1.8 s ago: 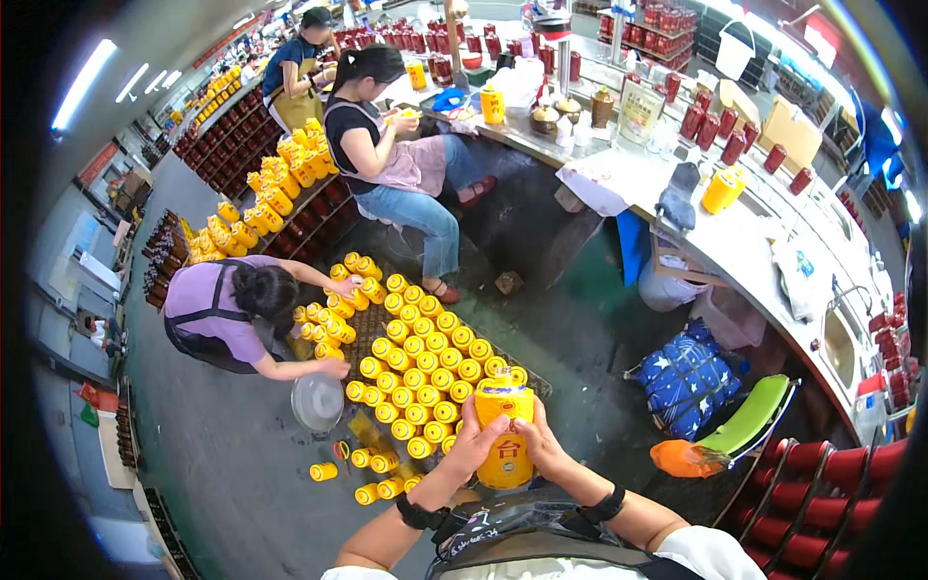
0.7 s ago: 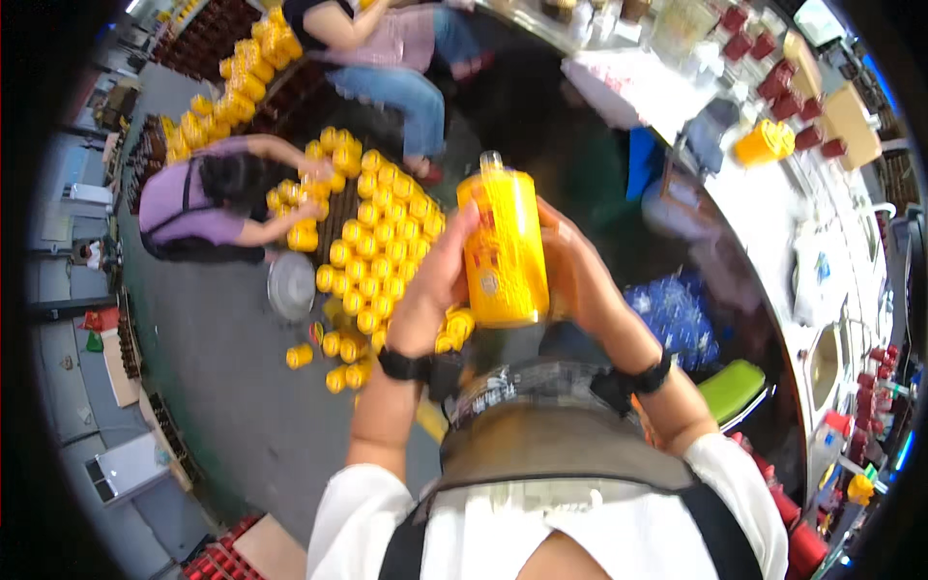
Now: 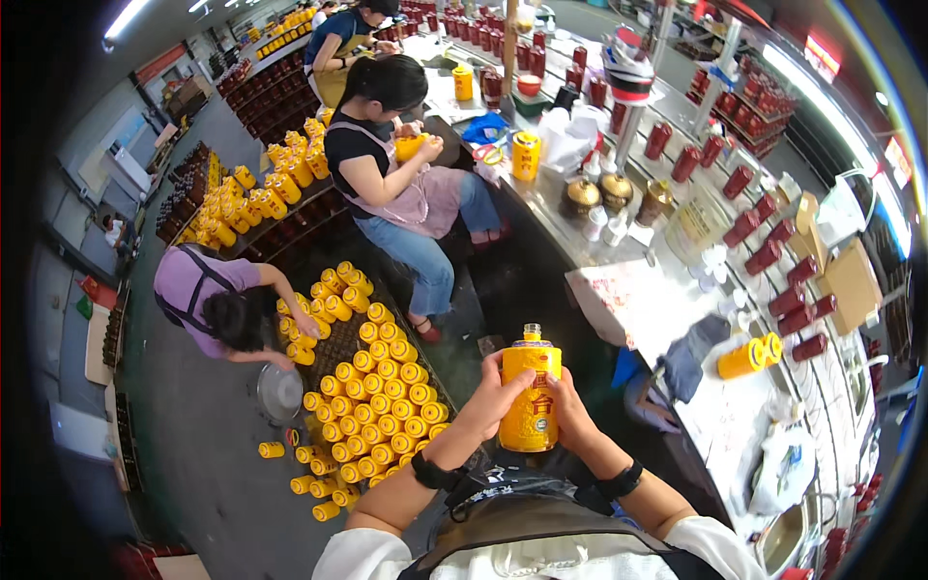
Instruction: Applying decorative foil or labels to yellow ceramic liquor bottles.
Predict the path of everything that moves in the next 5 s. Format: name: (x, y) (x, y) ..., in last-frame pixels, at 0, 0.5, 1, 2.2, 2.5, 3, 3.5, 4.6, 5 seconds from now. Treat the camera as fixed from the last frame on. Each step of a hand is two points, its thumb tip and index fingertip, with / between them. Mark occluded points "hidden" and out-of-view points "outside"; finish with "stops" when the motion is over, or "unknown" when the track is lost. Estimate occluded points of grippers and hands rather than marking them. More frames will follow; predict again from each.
yellow ceramic liquor bottle: (531, 396) (562, 311) (569, 269) (532, 230) (493, 226) (463, 204) (452, 191) (460, 189) (521, 221)
small red character decal: hidden hidden hidden hidden (309, 150) (309, 150) (315, 150) (293, 151) (326, 190)
left hand: (529, 369)/(511, 352) (560, 289)/(540, 276) (529, 237)/(519, 235) (313, 212)/(314, 214) (310, 195)/(311, 197) (311, 168)/(306, 168) (318, 152)/(311, 149) (292, 159)/(288, 156) (320, 195)/(309, 190)
right hand: (551, 374)/(541, 366) (583, 286)/(569, 287) (592, 239)/(565, 250) (547, 197)/(525, 214) (504, 195)/(487, 217) (462, 182)/(455, 205) (459, 169)/(451, 193) (450, 163)/(441, 190) (530, 185)/(505, 212)

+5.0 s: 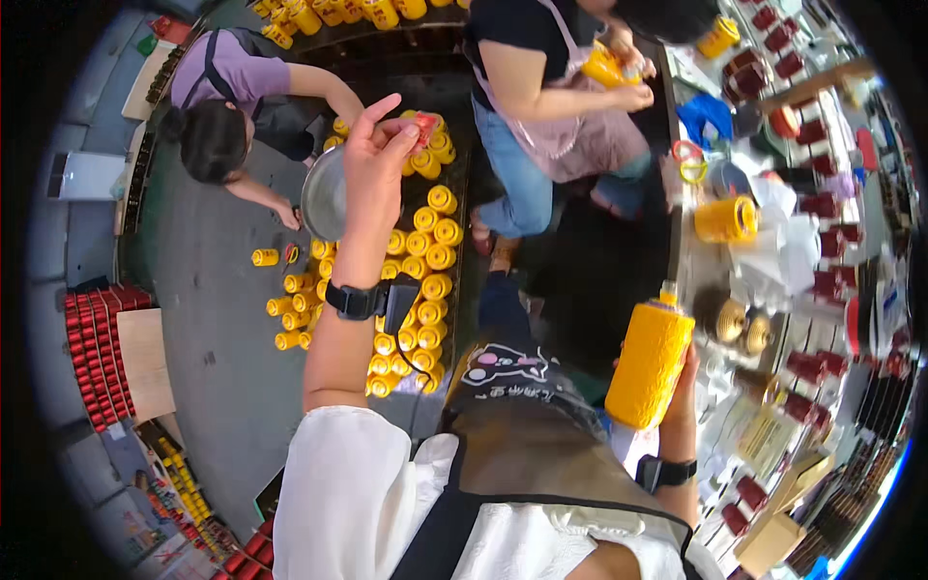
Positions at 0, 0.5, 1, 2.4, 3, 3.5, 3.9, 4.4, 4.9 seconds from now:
yellow ceramic liquor bottle: (650, 364) (592, 401) (536, 384) (563, 457) (567, 469) (560, 497) (555, 499) (580, 495) (619, 499)
small red character decal: (422, 130) (465, 368) (433, 402) (551, 487) (576, 514) (570, 506) (561, 497) (599, 505) (643, 505)
left hand: (409, 124)/(397, 98) (463, 355)/(460, 322) (434, 380)/(435, 341) (540, 457)/(551, 419) (560, 486)/(580, 448) (558, 490)/(584, 465) (549, 483)/(563, 456) (595, 500)/(606, 437) (636, 497)/(652, 449)
right hand: (697, 340)/(646, 324) (644, 376)/(592, 365) (585, 355)/(532, 343) (571, 481)/(581, 413) (574, 485)/(586, 418) (556, 502)/(582, 426) (563, 491)/(580, 429) (595, 492)/(614, 437) (633, 496)/(646, 457)

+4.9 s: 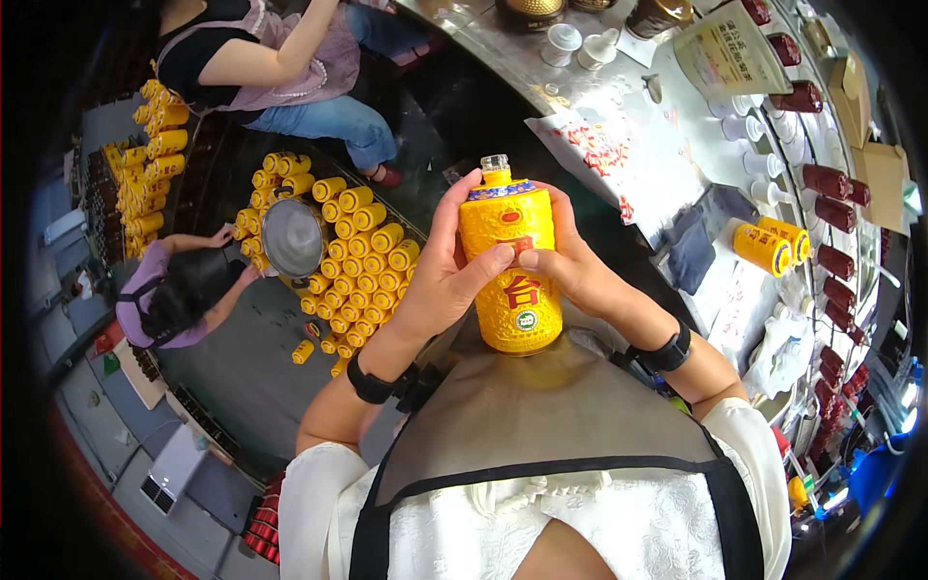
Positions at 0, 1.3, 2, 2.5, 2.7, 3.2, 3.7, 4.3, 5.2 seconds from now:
yellow ceramic liquor bottle: (512, 267) (549, 247) (547, 245) (544, 243) (540, 245) (537, 244) (534, 244) stops
small red character decal: (515, 251) (551, 235) (547, 233) (545, 231) (541, 233) (536, 232) (533, 234) stops
left hand: (511, 248)/(483, 175) (552, 237)/(515, 164) (548, 230)/(511, 163) (546, 232)/(506, 163) unknown
right hand: (520, 248)/(528, 188) (556, 233)/(553, 173) (553, 227)/(550, 171) unknown

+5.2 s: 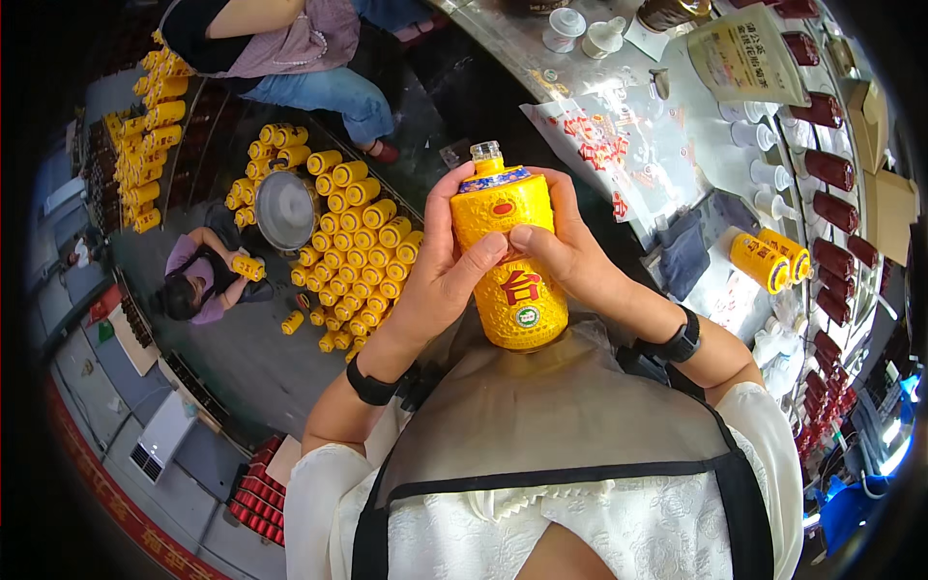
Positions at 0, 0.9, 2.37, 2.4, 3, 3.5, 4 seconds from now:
yellow ceramic liquor bottle: (510, 258) (508, 269) (502, 269) (501, 269) (498, 270) stops
small red character decal: (510, 248) (510, 258) (504, 258) (503, 257) (499, 262) stops
left hand: (500, 236)/(474, 167) (499, 250)/(473, 180) (499, 254)/(462, 179) (498, 254)/(462, 180) (493, 263)/(456, 180) (495, 267)/(456, 183) (487, 265)/(452, 188)
right hand: (513, 230)/(523, 176) (514, 247)/(520, 184) (507, 236)/(513, 182) (508, 235)/(513, 183) (496, 263)/(513, 179) (495, 252)/(511, 183) (501, 262)/(509, 185)

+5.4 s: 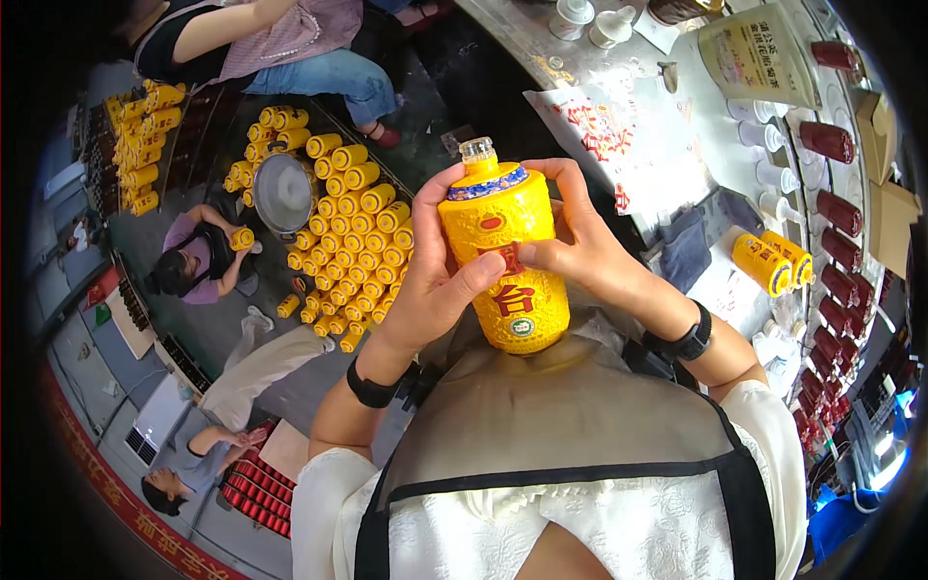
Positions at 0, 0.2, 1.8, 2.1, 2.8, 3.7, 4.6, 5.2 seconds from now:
small red character decal: (502, 260) (503, 255) (513, 244) (514, 246) (513, 250) (507, 244) (497, 239) (507, 241)
right hand: (518, 250)/(528, 171) (521, 240)/(527, 170) (529, 241)/(537, 239) (529, 241)/(541, 245) (528, 241)/(546, 230) (523, 220)/(545, 192) (514, 234)/(537, 188) (519, 222)/(542, 183)

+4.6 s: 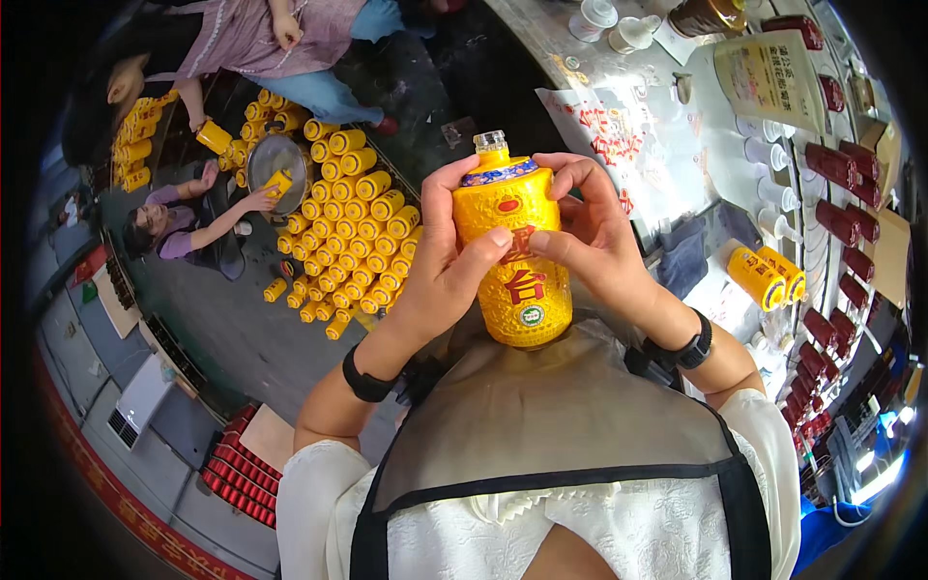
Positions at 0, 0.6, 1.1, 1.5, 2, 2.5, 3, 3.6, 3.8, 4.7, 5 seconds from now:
yellow ceramic liquor bottle: (513, 254) (513, 258) (514, 262) (511, 268) (507, 271) (507, 276) (506, 274) stops
left hand: (501, 234)/(479, 160) (487, 241)/(482, 168) (506, 225)/(485, 174) (503, 225)/(482, 179) (508, 249)/(476, 178) unknown
right hand: (534, 240)/(560, 194) (538, 227)/(563, 189) (536, 228)/(561, 196) (528, 225)/(550, 197) (520, 257)/(547, 203) (526, 261)/(541, 207) (527, 251)/(541, 206) (529, 228)/(519, 177) (518, 227)/(515, 183) (519, 252)/(510, 180) (520, 250)/(512, 177)

